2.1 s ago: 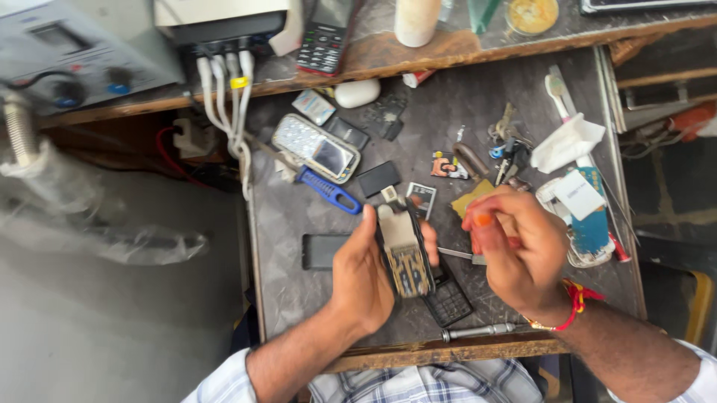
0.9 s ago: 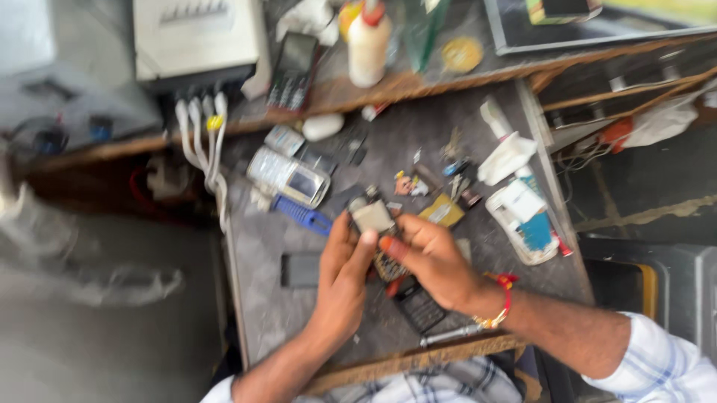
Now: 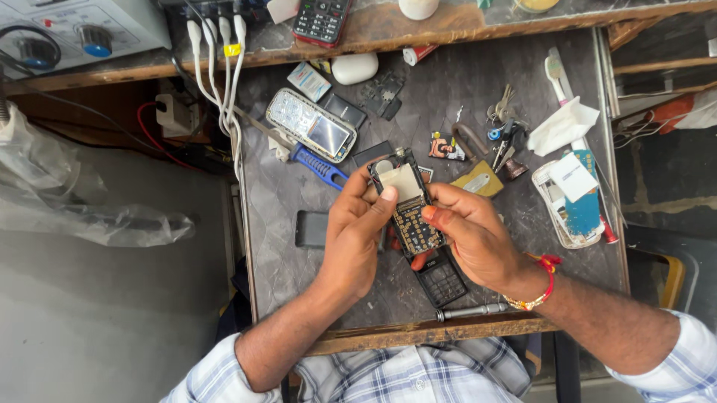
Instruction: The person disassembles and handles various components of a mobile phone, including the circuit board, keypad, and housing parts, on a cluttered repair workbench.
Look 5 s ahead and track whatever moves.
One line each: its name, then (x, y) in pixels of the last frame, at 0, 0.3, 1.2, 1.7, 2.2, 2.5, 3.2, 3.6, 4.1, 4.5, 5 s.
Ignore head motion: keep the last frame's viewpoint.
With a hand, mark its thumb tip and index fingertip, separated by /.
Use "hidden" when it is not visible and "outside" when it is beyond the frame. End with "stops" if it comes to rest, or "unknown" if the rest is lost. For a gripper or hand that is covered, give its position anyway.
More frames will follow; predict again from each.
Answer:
opened black phone with exposed circuit board: (407, 205) (407, 204) (396, 216) (398, 210) (398, 214) (404, 218) (405, 221) (408, 216) (416, 211) stops
left hand: (391, 189)/(396, 163) (395, 195)/(389, 152) (406, 204)/(387, 159) (387, 194)/(387, 158) (375, 187)/(382, 169) (385, 197)/(392, 178) (383, 212)/(389, 173) (388, 212)/(392, 166) (403, 205)/(396, 158) (406, 214)/(393, 155) (403, 212)/(393, 163)
right hand: (431, 208)/(399, 198) (430, 207)/(399, 199) (420, 220)/(398, 217) (421, 218)/(397, 210) (419, 223)/(403, 216) (418, 216)/(405, 223) (421, 221)/(403, 217) (427, 212)/(404, 214) (452, 197)/(411, 206) (440, 203)/(417, 213) (438, 208)/(421, 216)

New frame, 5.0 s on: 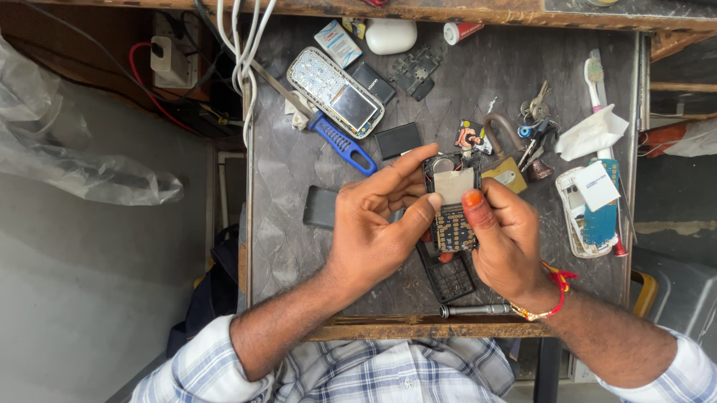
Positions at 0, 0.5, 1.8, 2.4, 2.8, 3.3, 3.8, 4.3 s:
opened black phone with exposed circuit board: (454, 201) (459, 204) (464, 208) (464, 211) (465, 215) (463, 211) stops
left hand: (437, 200)/(434, 145) (441, 206)/(436, 154) (440, 207)/(444, 154) (440, 207)/(445, 158) (444, 204)/(446, 161) (444, 196)/(446, 157) (434, 203)/(442, 159) (435, 201)/(438, 156)
right hand: (474, 200)/(448, 206) (459, 212)/(448, 201) (459, 211)/(451, 199) (480, 209)/(454, 205) (501, 213)/(448, 206) (502, 206)/(447, 207) (498, 207)/(451, 209) (496, 204)/(458, 212)

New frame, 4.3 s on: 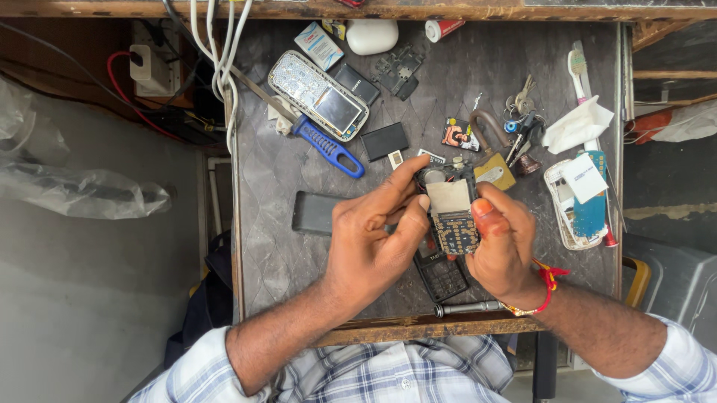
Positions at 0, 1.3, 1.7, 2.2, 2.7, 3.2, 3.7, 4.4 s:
opened black phone with exposed circuit board: (451, 208) (439, 203) (428, 198) (427, 199) (507, 149) (401, 287) (388, 279) (389, 273)
rubber phone keypad: hidden hidden hidden hidden (503, 227) (503, 227) (503, 227) (510, 247)
left hand: (422, 204)/(423, 157) (413, 199)/(409, 146) (401, 191)/(395, 142) (403, 192)/(394, 141) (370, 172)/(355, 128) (397, 290)/(402, 251) (387, 272)/(394, 243) (387, 264)/(393, 236)
right hand: (484, 203)/(447, 213) (466, 210)/(426, 196) (459, 215)/(416, 194) (445, 217)/(415, 190) (513, 186)/(484, 153) (420, 314)/(415, 251) (495, 261)/(510, 238) (534, 260)/(536, 237)

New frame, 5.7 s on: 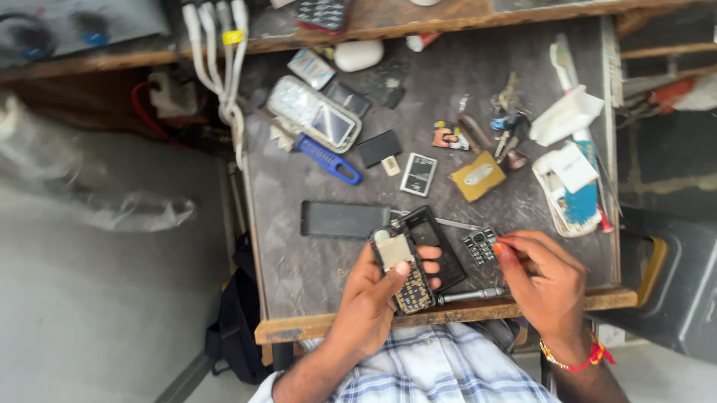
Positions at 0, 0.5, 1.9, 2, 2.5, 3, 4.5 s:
silver phone body with screen: (315, 113) (315, 113) (318, 94) (340, 80) (308, 98) (307, 104) (282, 85)
white earbud case: (358, 54) (358, 54) (358, 54) (358, 54) (358, 54) (358, 54) (394, 42)
right hand: (502, 246)/(503, 238) (502, 244)/(505, 235) (325, 124)/(326, 83) (345, 114)/(347, 69) (314, 133)/(316, 89) (335, 135)/(307, 104) (378, 86)/(352, 55)

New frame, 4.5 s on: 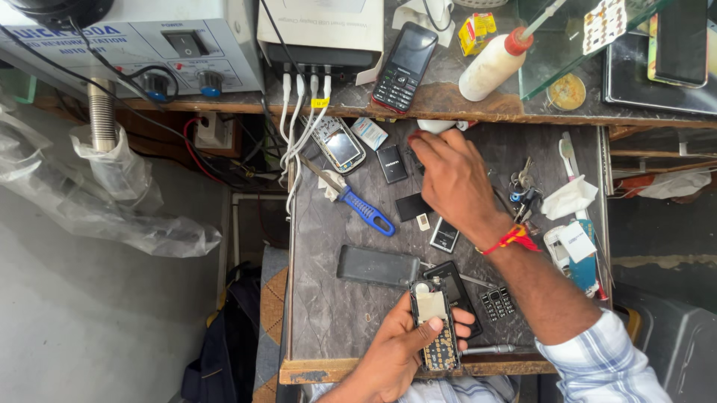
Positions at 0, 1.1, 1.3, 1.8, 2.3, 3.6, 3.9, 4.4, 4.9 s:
opened black phone with exposed circuit board: (435, 325) (484, 280) (475, 288) (469, 295) (467, 293) (470, 287) (471, 283) (465, 276) (448, 264)
black plastic inner phone cover: (430, 152) (430, 152) (430, 152) (420, 162) (470, 195) (484, 209) (490, 207) (482, 222) (451, 274)
left hand: (440, 318)/(444, 298) (489, 271)/(490, 246) (481, 281)/(483, 255) (470, 285)/(474, 257) (470, 281)/(474, 253) (476, 277)/(480, 250) (477, 271)/(481, 247) (472, 260)/(475, 240) (416, 226)/(453, 230)
right hand: (430, 165)/(413, 138) (559, 189)/(553, 177) (542, 192)/(538, 179) (426, 182)/(434, 173) (507, 189)/(497, 189) (526, 212)/(513, 203) (535, 217)/(517, 199) (525, 224)/(510, 210) (487, 267)/(474, 254)

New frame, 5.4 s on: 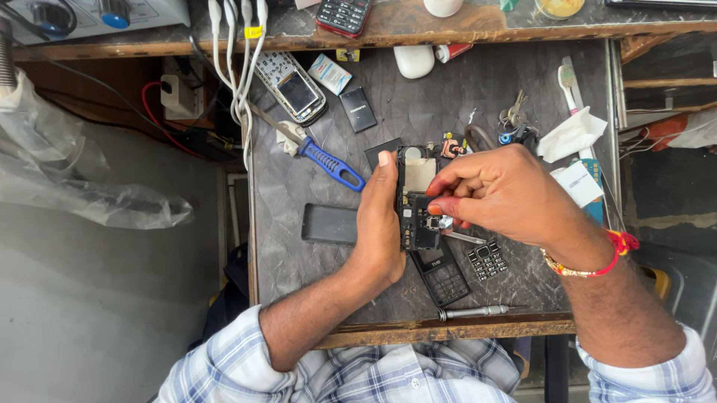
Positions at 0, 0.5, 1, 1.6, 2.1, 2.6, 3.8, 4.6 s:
opened black phone with exposed circuit board: (419, 196) (422, 205) (429, 213) (428, 209) (424, 206) (411, 189) (380, 162) (391, 164)
black plastic inner phone cover: (422, 221) (461, 168) (449, 169) (438, 169) (448, 161) (465, 139) (487, 105) (449, 106)
left hand: (379, 157)/(414, 162) (390, 160)/(432, 168) (398, 163)/(450, 172) (394, 160)/(447, 171) (388, 159)/(437, 167) (407, 159)/(418, 151) (382, 152)/(373, 101) (396, 156)/(368, 100)
right hand: (436, 209)/(430, 199) (481, 160)/(465, 118) (457, 156)/(453, 132) (447, 156)/(446, 142) (461, 149)/(463, 130) (484, 130)/(491, 104) (504, 93)/(515, 74) (477, 101)/(482, 77)

